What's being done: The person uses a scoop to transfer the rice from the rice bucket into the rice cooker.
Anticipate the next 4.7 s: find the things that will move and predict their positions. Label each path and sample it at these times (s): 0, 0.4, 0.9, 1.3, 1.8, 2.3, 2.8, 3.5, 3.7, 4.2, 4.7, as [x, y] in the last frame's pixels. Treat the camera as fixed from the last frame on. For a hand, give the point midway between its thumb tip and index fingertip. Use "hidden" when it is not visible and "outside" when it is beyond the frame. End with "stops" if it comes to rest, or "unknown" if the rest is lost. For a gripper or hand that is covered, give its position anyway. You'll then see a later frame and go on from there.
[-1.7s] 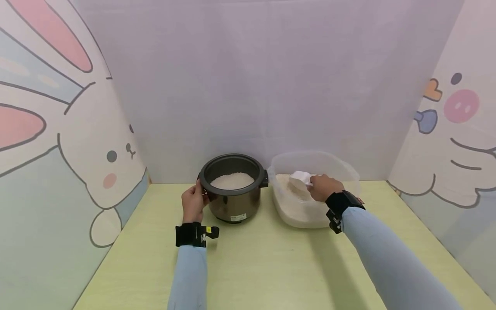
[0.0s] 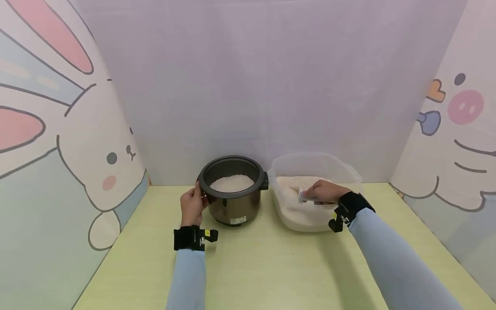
white plastic rice scoop: [297, 195] [294, 191] [294, 188] [295, 178] [303, 162] [278, 154] [260, 152] [263, 154] [261, 155] [246, 157] [233, 163]
right hand: [306, 196] [307, 192] [307, 189] [311, 182] [315, 169] [287, 163] [272, 165] [268, 166] [267, 165] [254, 168] [244, 173]

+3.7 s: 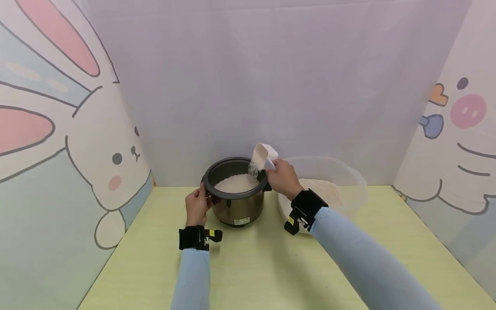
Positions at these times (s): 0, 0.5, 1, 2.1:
white plastic rice scoop: [265, 157] [250, 159] [237, 164] [259, 162]
right hand: [270, 167] [258, 169] [248, 175] [271, 173]

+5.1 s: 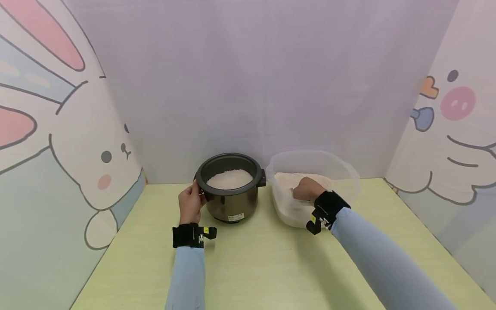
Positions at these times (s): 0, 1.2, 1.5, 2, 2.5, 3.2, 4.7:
white plastic rice scoop: [293, 192] [286, 186] [287, 184] [288, 181] [288, 176] [300, 162] [260, 151]
right hand: [301, 193] [299, 190] [298, 188] [300, 183] [304, 177] [311, 164] [267, 163]

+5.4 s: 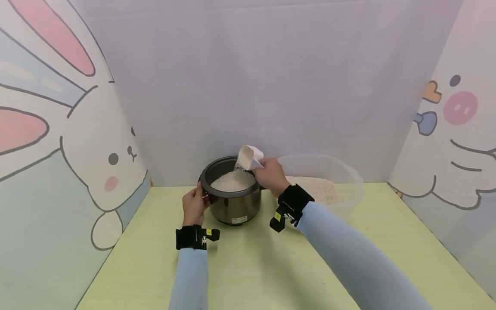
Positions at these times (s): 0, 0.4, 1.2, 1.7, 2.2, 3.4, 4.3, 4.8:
white plastic rice scoop: [250, 158] [241, 160] [256, 158] [245, 162] [227, 169] [297, 160] [325, 179] [316, 186]
right hand: [256, 167] [248, 169] [264, 166] [253, 173] [246, 181] [309, 173] [336, 194] unknown

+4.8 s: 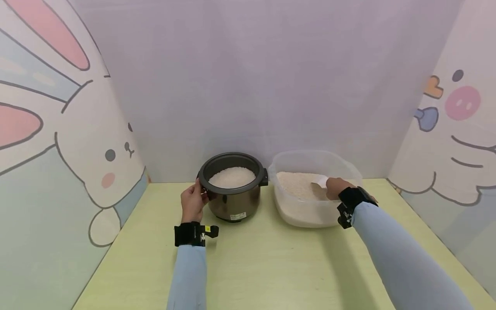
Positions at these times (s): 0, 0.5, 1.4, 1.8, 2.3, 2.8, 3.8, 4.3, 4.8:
white plastic rice scoop: [315, 183] [306, 190] [299, 191] [293, 187] [290, 186] [290, 181] [296, 172] [300, 161] [282, 145]

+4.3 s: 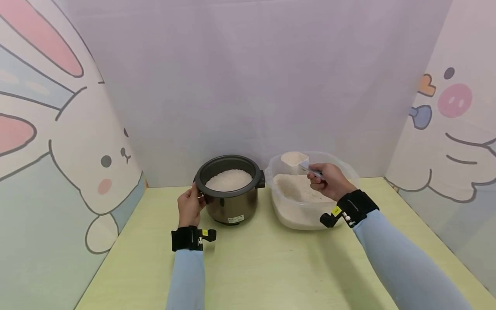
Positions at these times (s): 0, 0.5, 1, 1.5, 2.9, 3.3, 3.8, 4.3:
white plastic rice scoop: [296, 162] [278, 146] [253, 148] [239, 152] [252, 158] [242, 164] [234, 165] [240, 169]
right hand: [311, 165] [289, 152] [261, 158] [247, 161] [260, 167] [253, 174] [249, 179] [256, 184]

